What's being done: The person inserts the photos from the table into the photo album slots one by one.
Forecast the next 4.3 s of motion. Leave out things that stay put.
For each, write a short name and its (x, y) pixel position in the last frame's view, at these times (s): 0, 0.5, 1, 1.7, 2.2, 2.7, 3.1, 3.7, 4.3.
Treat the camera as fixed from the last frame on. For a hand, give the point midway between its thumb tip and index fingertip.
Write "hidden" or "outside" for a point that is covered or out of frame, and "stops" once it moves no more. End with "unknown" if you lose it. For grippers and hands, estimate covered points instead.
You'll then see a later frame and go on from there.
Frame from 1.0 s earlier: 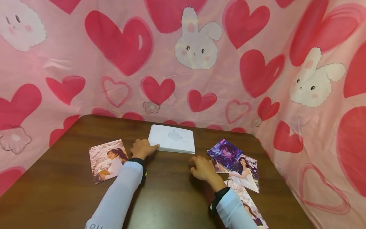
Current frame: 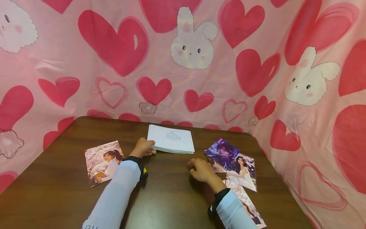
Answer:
white photo album with whale cover: (171, 139) (171, 137) (172, 138) (170, 157) (172, 168) (173, 172) (173, 173) (177, 172) (177, 172)
left hand: (148, 143) (148, 141) (148, 142) (148, 164) (146, 177) (145, 184) (145, 184) (151, 178) (160, 189)
right hand: (187, 170) (188, 170) (193, 169) (202, 174) (204, 175) (204, 177) (204, 177) (205, 179) (205, 189)

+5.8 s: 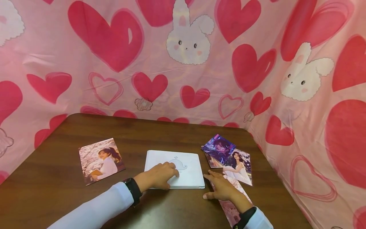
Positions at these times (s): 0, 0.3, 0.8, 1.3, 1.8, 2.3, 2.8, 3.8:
white photo album with whale cover: (174, 169) (175, 168) (174, 167) (173, 169) (172, 169) (170, 169) (165, 169) (158, 169)
left hand: (171, 184) (175, 176) (187, 161) (182, 153) (170, 147) (146, 137) (114, 133) (88, 147)

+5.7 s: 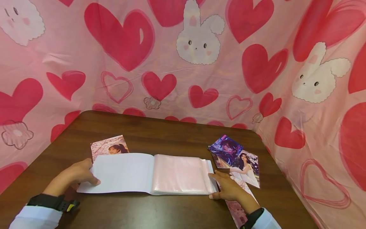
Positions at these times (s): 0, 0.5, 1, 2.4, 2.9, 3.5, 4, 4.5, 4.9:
pink photo of ponytailed woman with book: (110, 148) (110, 148) (110, 148) (113, 148) (112, 146) (108, 134) (104, 127) (112, 129) (121, 134)

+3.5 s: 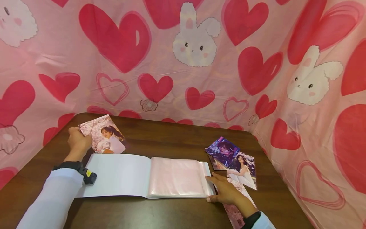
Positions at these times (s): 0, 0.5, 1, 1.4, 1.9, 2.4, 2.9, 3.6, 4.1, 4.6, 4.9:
pink photo of ponytailed woman with book: (103, 137) (99, 130) (107, 131) (116, 137) (123, 147) (128, 151) (130, 154) (130, 161) (129, 164) (130, 166) (130, 167)
left hand: (79, 133) (75, 128) (85, 130) (95, 133) (100, 140) (106, 144) (108, 147) (103, 150) (100, 158) (101, 165) (101, 169)

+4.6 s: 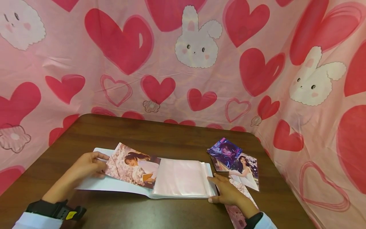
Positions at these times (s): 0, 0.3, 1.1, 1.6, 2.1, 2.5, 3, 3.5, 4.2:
pink photo of ponytailed woman with book: (133, 166) (133, 167) (140, 171) (142, 171) (147, 172) (151, 172) (155, 173) (160, 174) (167, 175)
left hand: (104, 165) (104, 168) (110, 171) (114, 171) (119, 173) (124, 174) (128, 176) (133, 177) (141, 178)

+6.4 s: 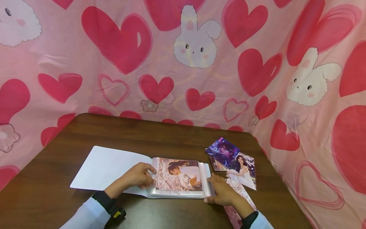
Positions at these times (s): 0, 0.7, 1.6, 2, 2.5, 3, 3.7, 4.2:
pink photo of ponytailed woman with book: (178, 175) (178, 175) (177, 180) (178, 178) (179, 169) (173, 156) (163, 145) (155, 145)
left hand: (153, 181) (157, 188) (154, 194) (157, 190) (161, 182) (159, 173) (152, 163) (147, 155)

